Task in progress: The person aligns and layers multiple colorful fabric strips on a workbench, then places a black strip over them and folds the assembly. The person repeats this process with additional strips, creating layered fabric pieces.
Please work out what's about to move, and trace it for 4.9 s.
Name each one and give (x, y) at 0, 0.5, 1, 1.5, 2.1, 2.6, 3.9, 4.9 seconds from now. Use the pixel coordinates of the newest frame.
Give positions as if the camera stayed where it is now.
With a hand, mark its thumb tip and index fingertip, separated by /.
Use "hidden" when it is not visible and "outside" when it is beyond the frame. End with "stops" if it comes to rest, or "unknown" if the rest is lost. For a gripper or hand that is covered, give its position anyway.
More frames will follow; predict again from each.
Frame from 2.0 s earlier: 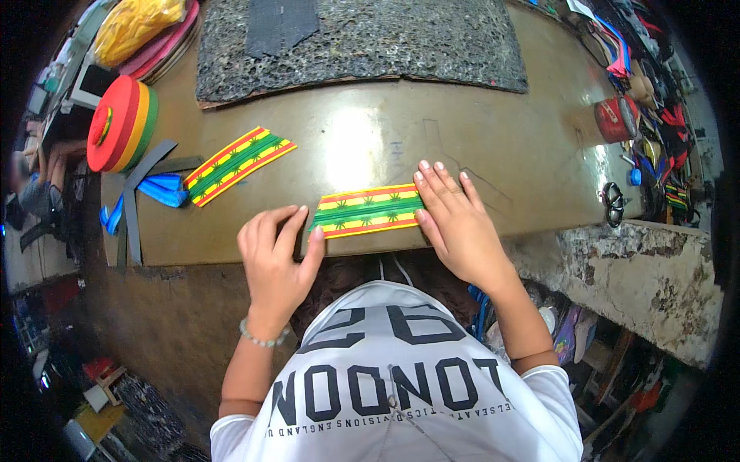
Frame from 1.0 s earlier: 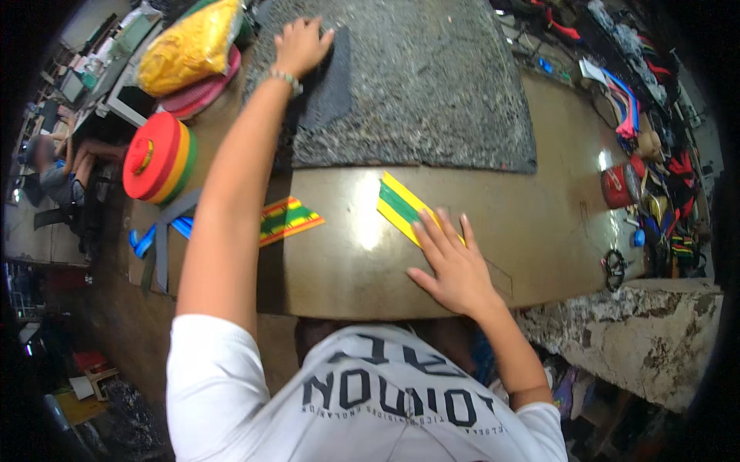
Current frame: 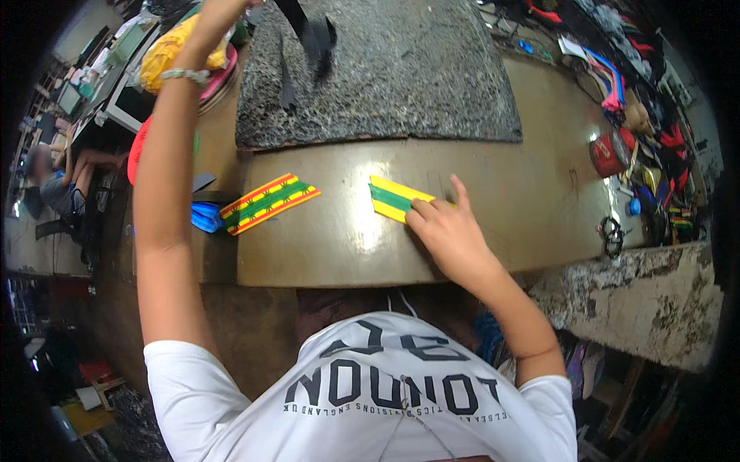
yellow and green striped fabric strip: (416, 204) (418, 216) (418, 216) (418, 216) (418, 216) (418, 216) (418, 216) (409, 222)
black webbing strip: (284, 79) (284, 79) (284, 79) (284, 79) (289, 76) (296, 16) (421, 262) (412, 244)
black webbing strip: (293, 79) (293, 79) (293, 79) (293, 79) (308, 74) (334, 16) (472, 112) (472, 112)
black webbing strip: (310, 29) (424, 194) (456, 195) (504, 177) (350, 158) (360, 153) stops
black webbing strip: (301, 29) (412, 149) (422, 127) (286, 120) (265, 111) stops
left hand: outside outside outside (242, 80)/(239, 69) (287, 36)/(287, 26) outside (370, 244)/(380, 238) (367, 231)/(366, 209)
right hand: (432, 229)/(418, 220) (493, 196)/(433, 147) (433, 201)/(430, 171) (502, 177)/(497, 169) (360, 189)/(357, 161) (354, 23)/(351, 4) (421, 261)/(408, 257) (404, 238)/(407, 244)

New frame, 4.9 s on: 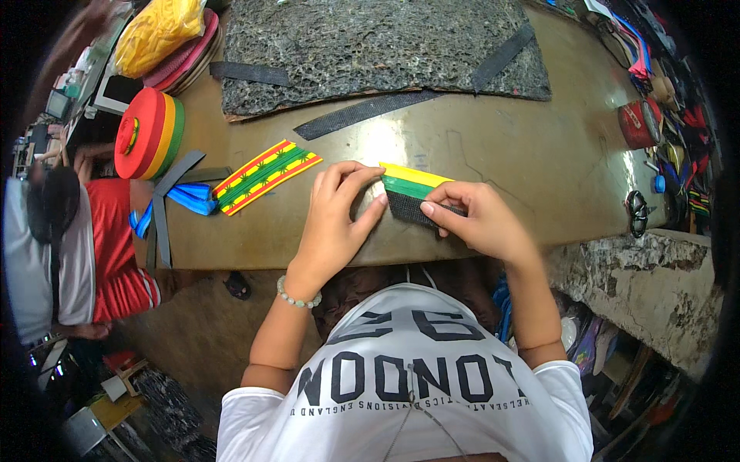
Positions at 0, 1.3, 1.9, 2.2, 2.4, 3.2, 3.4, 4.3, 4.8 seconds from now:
black webbing strip: (430, 214) (430, 213) (428, 213) (428, 212) (428, 210) (434, 223) (432, 222) (437, 215) (450, 226)
left hand: (379, 200)/(376, 175) (385, 201)/(379, 183) (386, 203)/(380, 183) (385, 202)/(379, 182) (385, 204)/(387, 184) (401, 247)/(406, 206) (402, 249)/(408, 206) (427, 242)/(428, 197) (443, 266)/(446, 201)
right hand: (421, 208)/(424, 214) (418, 207)/(426, 211) (418, 206)/(427, 211) (417, 205)/(427, 210) (416, 205)/(426, 209) (459, 217)/(472, 219) (460, 216)/(472, 219) (454, 210)/(467, 215) (482, 223)/(494, 230)

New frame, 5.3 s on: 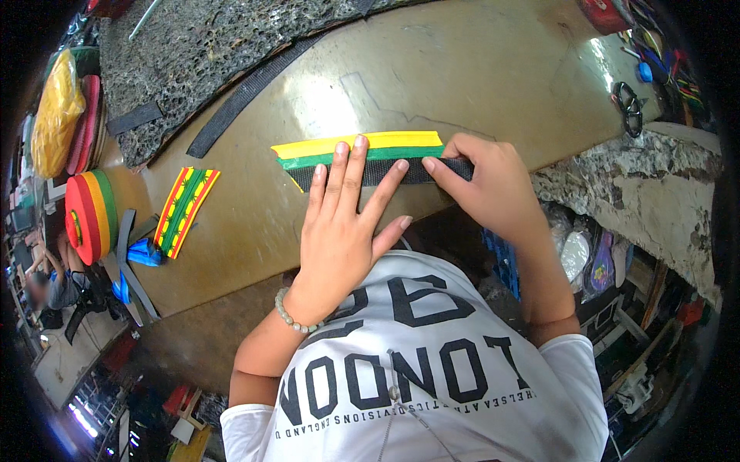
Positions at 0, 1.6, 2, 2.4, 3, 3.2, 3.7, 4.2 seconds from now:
yellow and green striped fabric strip: (370, 150) (317, 171) (320, 160) (315, 177) (347, 196) stops
black webbing strip: (382, 173) (404, 192) (442, 172) (443, 164) (441, 146) stops
thin white stick: (145, 18) outside (543, 198) hidden hidden hidden hidden hidden
left hand: (402, 221)/(402, 163) (389, 200)/(383, 165) (360, 179)/(359, 153) (363, 208)/(347, 177) (143, 52)/(114, 50) unknown
right hand: (431, 164)/(455, 166) (138, 25)/(144, 20) (536, 212)/(540, 207) (474, 124)/(475, 122) (493, 131)/(492, 130) (489, 140)/(489, 140) (478, 157)/(477, 157) (470, 157)/(468, 157)

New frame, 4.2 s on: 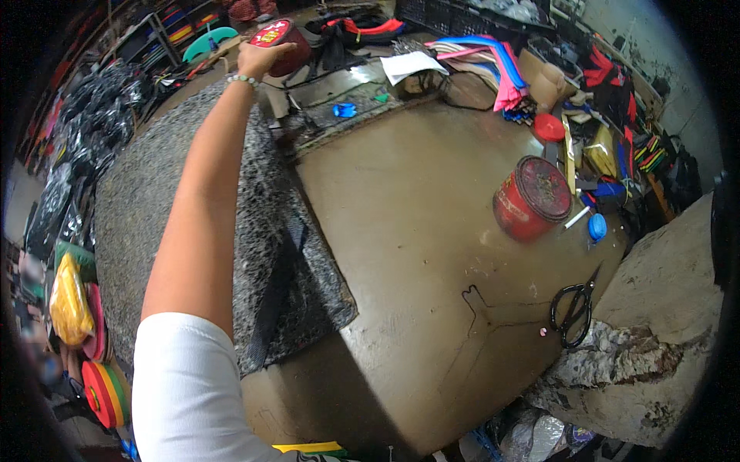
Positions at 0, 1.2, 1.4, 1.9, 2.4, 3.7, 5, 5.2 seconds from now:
yellow and green striped fabric strip: (310, 448) (310, 448) (310, 448) (317, 410) (333, 417) (332, 432) stops
red tin can with red and yellow lid: (282, 47) (259, 66) (259, 66) hidden hidden hidden hidden hidden
left hand: (289, 47)/(247, 46) (123, 209)/(135, 189) (175, 436)/(174, 428) (310, 460)/(308, 456) (327, 449)/(340, 433) (335, 461)/(357, 441) unknown
right hand: (440, 363)/(440, 362) (434, 402)/(435, 403) (433, 434)/(440, 433) (407, 433)/(430, 415) (377, 446)/(372, 446) outside/(356, 459) (360, 445)/(368, 438) (358, 444)/(366, 438)

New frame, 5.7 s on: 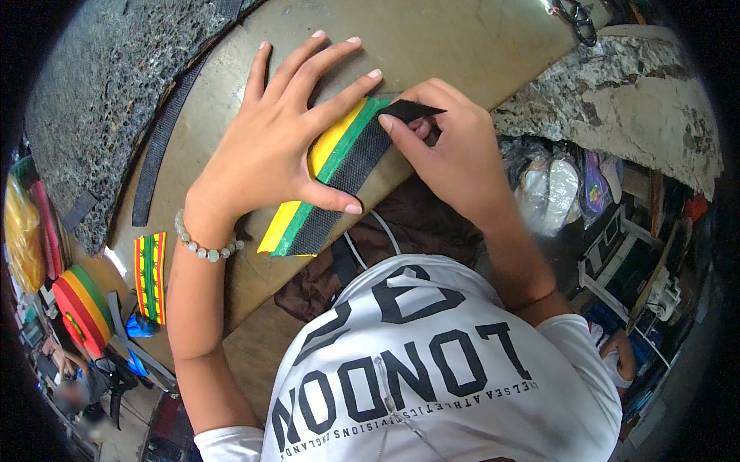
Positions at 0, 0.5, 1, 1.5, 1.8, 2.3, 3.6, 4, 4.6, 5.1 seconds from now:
yellow and green striped fabric strip: (326, 162) (345, 132) (348, 137) (348, 131) (349, 126) (366, 224) (263, 191) (268, 182) (270, 175) (246, 208)
black webbing strip: (361, 159) (383, 129) (390, 125) (395, 121) (388, 125) (383, 222) (246, 224) (236, 204) (230, 184) (220, 194)
black webbing strip: (229, 9) (229, 9) (229, 9) (229, 9) (229, 9) (229, 9) (229, 9) (229, 9) outside (316, 338)
black webbing strip: (162, 136) (162, 136) (162, 136) (162, 136) (162, 136) (162, 136) (354, 285) (364, 47) (354, 1) (354, 1)
left hand: (356, 200)/(378, 78) (365, 202)/(371, 151) (365, 205)/(381, 149) (366, 199)/(381, 145) (371, 194)/(380, 142) (371, 232)/(354, 183) (352, 299)/(344, 276) (269, 241)/(247, 217) (260, 227)/(238, 209) (321, 317)/(300, 292)
right hand: (391, 122)/(397, 105) (407, 107)/(416, 98) (412, 105)/(417, 96) (412, 104)/(415, 92) (403, 142)/(393, 100) (264, 141)/(231, 143) (375, 286)/(359, 260) (380, 47)/(356, 41) (263, 5)/(237, 0) (352, 314)/(324, 293)

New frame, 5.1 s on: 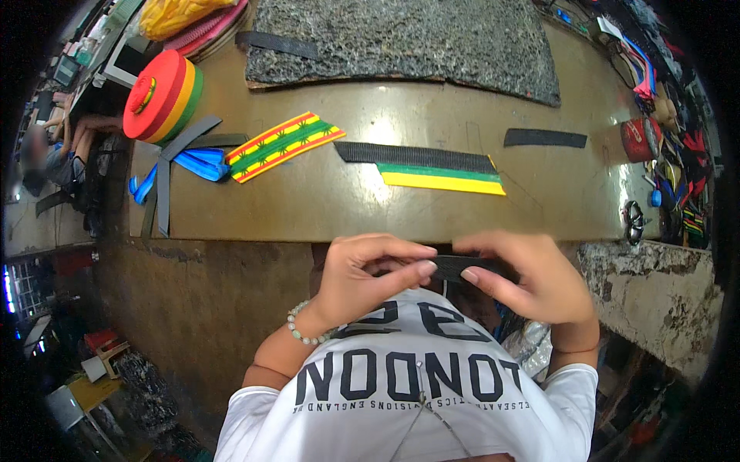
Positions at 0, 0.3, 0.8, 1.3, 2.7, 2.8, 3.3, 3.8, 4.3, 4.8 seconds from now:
black webbing strip: (453, 268) (433, 265) (424, 176) (404, 164) (426, 171) (429, 166) (448, 170) (448, 169) (448, 168) (493, 168)
left hand: (425, 275)/(428, 248) (416, 272)/(418, 237) (370, 182)/(374, 159) (370, 184)/(375, 162) (391, 226)/(397, 184) (391, 225)/(398, 185) (388, 222)/(400, 187) (384, 216)/(397, 187) (384, 215)/(395, 187) (441, 216)/(459, 172)
right hand: (464, 278)/(456, 255) (448, 271)/(454, 267) (413, 186)/(422, 190) (410, 182)/(423, 185) (416, 179)/(427, 178) (444, 178)/(459, 180) (475, 183)/(492, 191) (472, 182)/(490, 186) (472, 180)/(488, 184) (470, 182)/(488, 179)

